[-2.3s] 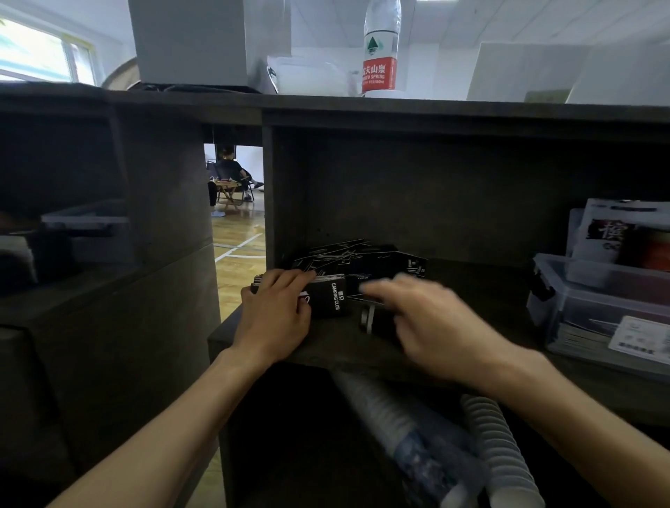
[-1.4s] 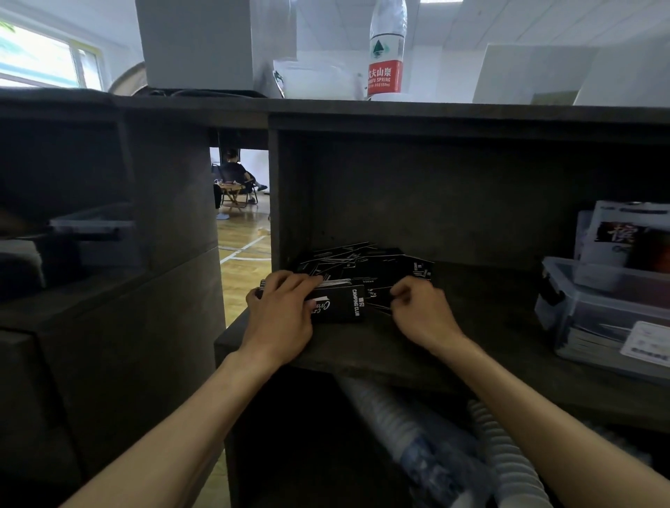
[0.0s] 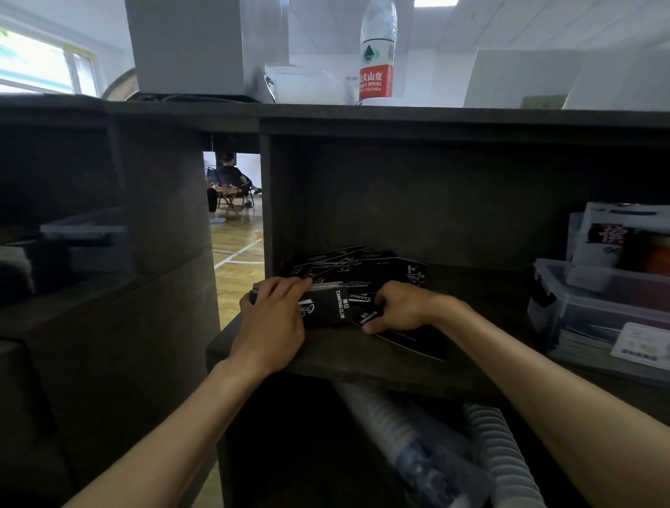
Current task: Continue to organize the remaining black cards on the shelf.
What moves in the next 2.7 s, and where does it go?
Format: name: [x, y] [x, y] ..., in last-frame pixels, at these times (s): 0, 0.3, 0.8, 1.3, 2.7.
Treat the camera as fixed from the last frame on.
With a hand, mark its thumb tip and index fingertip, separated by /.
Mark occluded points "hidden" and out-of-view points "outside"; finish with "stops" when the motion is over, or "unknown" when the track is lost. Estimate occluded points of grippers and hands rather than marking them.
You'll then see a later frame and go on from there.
black card with white logo: [403, 333] [421, 291] [404, 272] [389, 285] hidden
right hand: [363, 330]/[374, 308] [386, 273]/[385, 271] [420, 260]/[400, 264] [406, 286]/[405, 263] [323, 318]/[312, 276]

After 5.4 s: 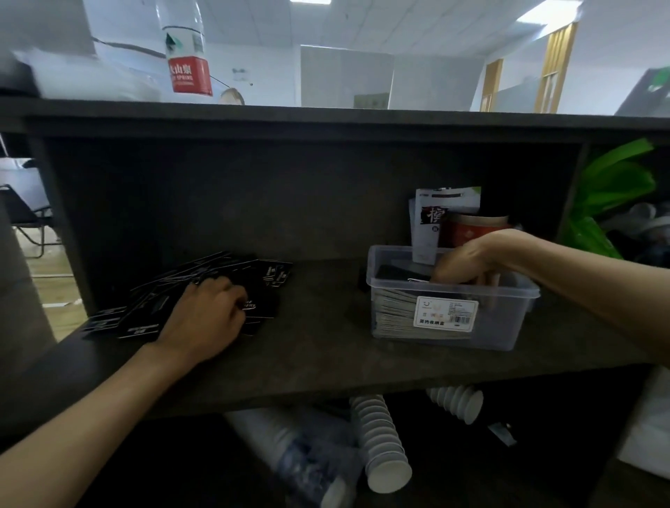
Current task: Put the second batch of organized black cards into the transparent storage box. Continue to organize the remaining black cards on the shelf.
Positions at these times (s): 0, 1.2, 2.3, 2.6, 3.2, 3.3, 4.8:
stack of black cards: [410, 275] [370, 280] stops
small stack of black cards: hidden hidden [206, 354] [198, 345] [178, 346] [191, 340] [295, 315]
left hand: [238, 307]/[244, 298] [221, 327]/[226, 309] [180, 369]/[175, 340] [178, 361]/[181, 322] [189, 343]/[189, 294] [161, 327]/[158, 296] [243, 373]/[264, 358]
right hand: [432, 301]/[440, 302] [262, 316]/[258, 302] [265, 313]/[264, 296] [266, 309]/[263, 294] [171, 353]/[188, 311] [195, 337]/[210, 319] [315, 315]/[300, 307]

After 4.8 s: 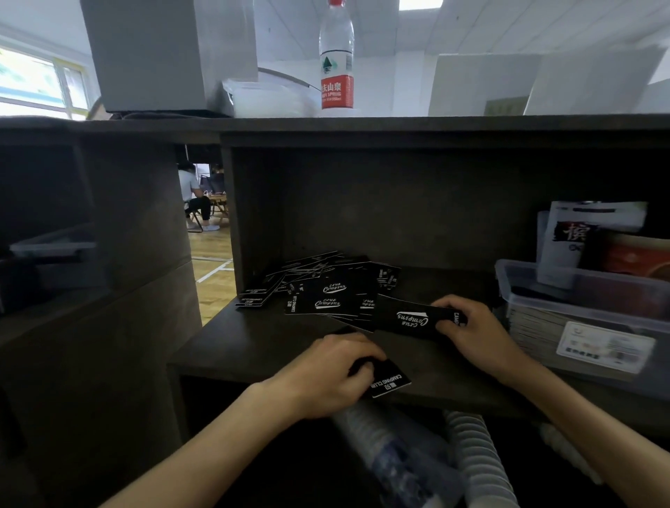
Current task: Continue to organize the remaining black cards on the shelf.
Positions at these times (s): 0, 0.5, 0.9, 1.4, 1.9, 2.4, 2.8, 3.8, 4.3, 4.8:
small stack of black cards: [417, 319] [437, 320] [435, 319] [431, 314] [430, 314] [430, 316] [429, 314] [436, 317] [427, 315] [425, 318]
black card with white logo: [375, 369] [411, 333] hidden hidden hidden hidden hidden hidden hidden hidden
black card with white logo: hidden hidden hidden hidden [321, 312] [339, 279] [420, 323] hidden hidden hidden
black card with white logo: hidden hidden hidden hidden hidden [309, 323] [309, 323] [396, 306] hidden hidden
left hand: [374, 366]/[391, 356] [417, 324]/[418, 320] [425, 318]/[407, 282] [328, 302]/[332, 285] [329, 320]/[320, 298] [323, 265]/[330, 260] [407, 323]/[389, 306] [387, 303]/[371, 262] [368, 282]/[365, 288] [343, 310]/[327, 285]
right hand: [437, 323]/[424, 313] [459, 302]/[437, 312] [447, 312]/[437, 313] [455, 312]/[453, 304] [452, 316]/[445, 309] [454, 317]/[446, 312] [431, 318]/[438, 309] [447, 319]/[444, 308] [431, 324]/[438, 311] [431, 326]/[435, 302]

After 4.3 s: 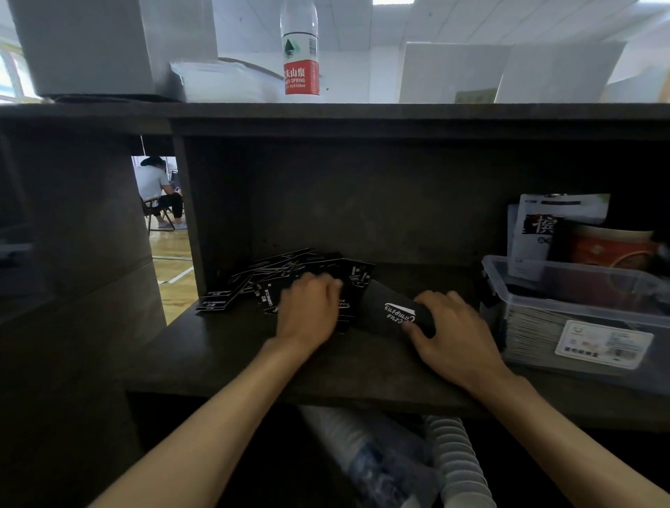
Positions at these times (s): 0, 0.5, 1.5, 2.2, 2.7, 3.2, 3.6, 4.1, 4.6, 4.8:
small stack of black cards: [400, 313] [398, 317] [400, 312] [407, 309] [402, 320] [402, 317] [402, 317] [384, 311] stops
black card with white logo: hidden hidden [331, 312] [355, 277] [400, 322] hidden hidden hidden hidden hidden
black card with white logo: hidden hidden hidden hidden hidden [323, 315] [329, 289] [379, 308] hidden hidden
left hand: [339, 281]/[336, 287] [314, 311]/[297, 285] [330, 286]/[328, 285] [344, 289]/[321, 235] [363, 294]/[361, 301] [326, 324]/[314, 301] [325, 287]/[296, 235] [362, 300]/[343, 283] [311, 289]/[316, 269] [307, 307]/[307, 287]
right hand: [404, 323]/[411, 309] [404, 325]/[408, 300] [405, 318]/[414, 303] [421, 316]/[418, 296] [407, 324]/[409, 302] [409, 319]/[411, 305] [408, 318]/[411, 305] [389, 317]/[391, 301] stops

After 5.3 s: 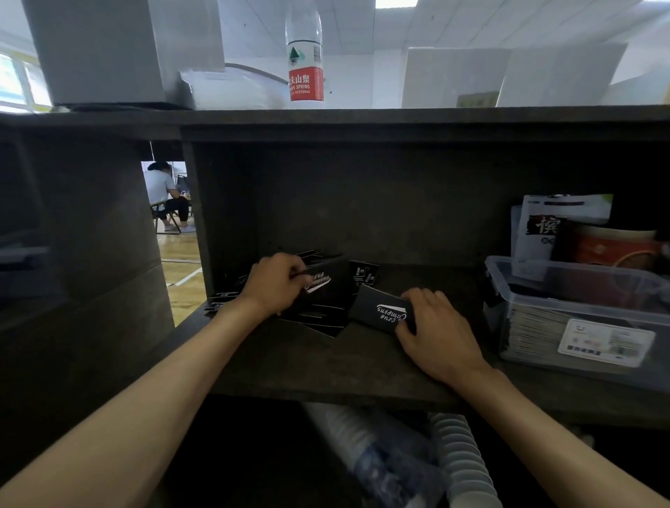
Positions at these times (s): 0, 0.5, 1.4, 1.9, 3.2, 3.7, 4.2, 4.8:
black card with white logo: hidden hidden [311, 296] [317, 264] hidden hidden hidden hidden
black card with white logo: hidden hidden hidden hidden [318, 304] [314, 303] [320, 319] [356, 276]
left hand: [312, 278]/[310, 282] [299, 267]/[307, 264] [316, 301]/[309, 293] [299, 255]/[302, 249] [314, 329]/[319, 303] [307, 283]/[307, 289] [322, 329]/[331, 311] [328, 286]/[329, 261]

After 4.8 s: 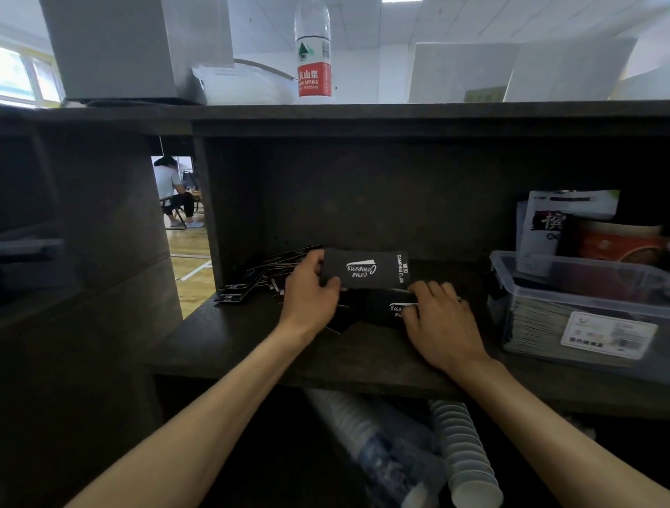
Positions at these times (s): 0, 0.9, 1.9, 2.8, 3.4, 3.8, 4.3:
small stack of black cards: [398, 309] [395, 306] [389, 308] [393, 303] [367, 293] [367, 300] [366, 300]
black card with white logo: hidden [317, 293] [318, 293] [326, 300] [363, 294] hidden hidden
black card with white logo: hidden [234, 291] [234, 291] [234, 291] [234, 291] [239, 280] [289, 317]
left hand: [334, 279]/[336, 254] [355, 330]/[346, 308] [348, 291]/[349, 291] [322, 280]/[319, 258] [351, 295]/[342, 292] [260, 294]/[251, 288] [306, 348]/[300, 314]
right hand: [405, 304]/[409, 292] [401, 306]/[406, 288] [397, 301]/[404, 293] [400, 299]/[401, 281] [364, 297]/[372, 274] [368, 299]/[373, 280] [367, 299]/[373, 281]

